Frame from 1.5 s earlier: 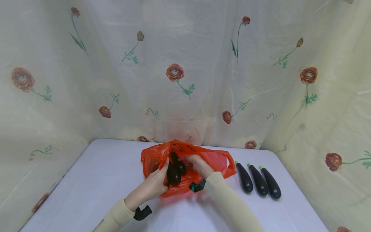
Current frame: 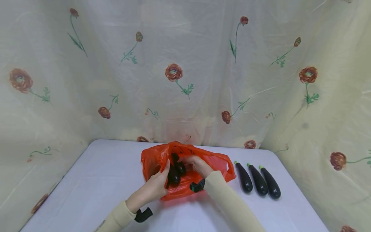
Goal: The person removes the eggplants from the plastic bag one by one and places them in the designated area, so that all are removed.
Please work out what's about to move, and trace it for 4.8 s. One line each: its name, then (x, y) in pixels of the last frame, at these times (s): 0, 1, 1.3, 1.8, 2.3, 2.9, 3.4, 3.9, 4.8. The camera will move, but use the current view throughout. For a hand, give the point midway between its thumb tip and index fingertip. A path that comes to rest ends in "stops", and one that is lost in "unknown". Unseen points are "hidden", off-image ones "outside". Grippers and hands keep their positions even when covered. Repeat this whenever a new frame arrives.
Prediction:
dark purple eggplant: (179, 165) (181, 166) (181, 168) (184, 169) (191, 172) (199, 176) (209, 182) (223, 189) (243, 200)
right hand: (184, 158) (188, 159) (188, 161) (192, 162) unknown

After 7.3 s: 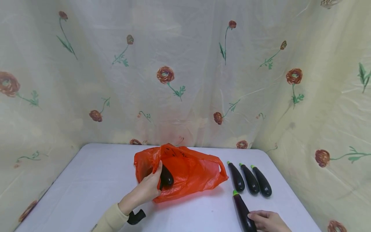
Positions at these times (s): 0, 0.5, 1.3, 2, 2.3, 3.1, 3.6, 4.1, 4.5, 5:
right hand: (249, 207) (250, 208) (251, 207) (252, 205) (253, 199) (242, 178) (232, 169) (220, 164) (211, 161) (196, 157)

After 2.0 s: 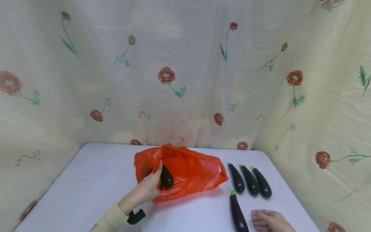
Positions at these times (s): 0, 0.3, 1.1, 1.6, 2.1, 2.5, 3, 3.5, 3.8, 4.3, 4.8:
right hand: (252, 206) (253, 200) (243, 179) (232, 170) (221, 165) (211, 161) (197, 158) (188, 157) (183, 158) (181, 158) (180, 159)

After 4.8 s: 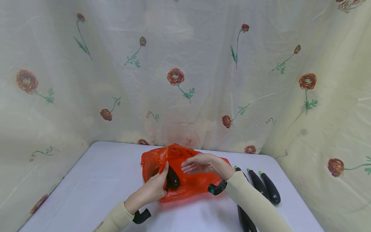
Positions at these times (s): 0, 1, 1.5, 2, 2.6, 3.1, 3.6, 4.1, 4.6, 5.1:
dark purple eggplant: (172, 178) (172, 178) (172, 178) (172, 178) (173, 178) (174, 176) (176, 174) (178, 174) (180, 177) (186, 182)
right hand: (187, 161) (186, 162) (181, 165) (178, 168) (177, 169) (179, 169) (183, 168) (185, 167) (188, 170) (195, 175)

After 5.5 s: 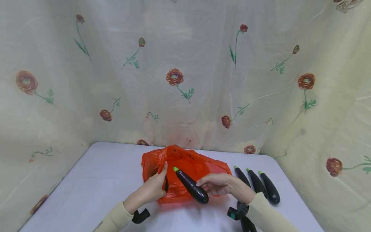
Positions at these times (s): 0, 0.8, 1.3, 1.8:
dark purple eggplant: (191, 186) (226, 202) (243, 208) (261, 211)
left hand: (173, 173) (170, 164) (169, 165) (169, 167)
right hand: (200, 180) (230, 195) (249, 202) (264, 209)

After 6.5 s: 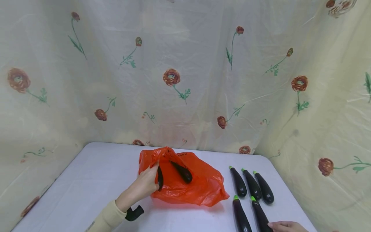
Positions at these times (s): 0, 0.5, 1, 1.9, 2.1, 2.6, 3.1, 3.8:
left hand: (166, 168) (166, 168) (166, 169) (165, 168) (165, 167) (165, 166) (171, 172) (173, 173)
right hand: (267, 219) (269, 217) (271, 209) (259, 191) (253, 189) (241, 185) (231, 183) (216, 174)

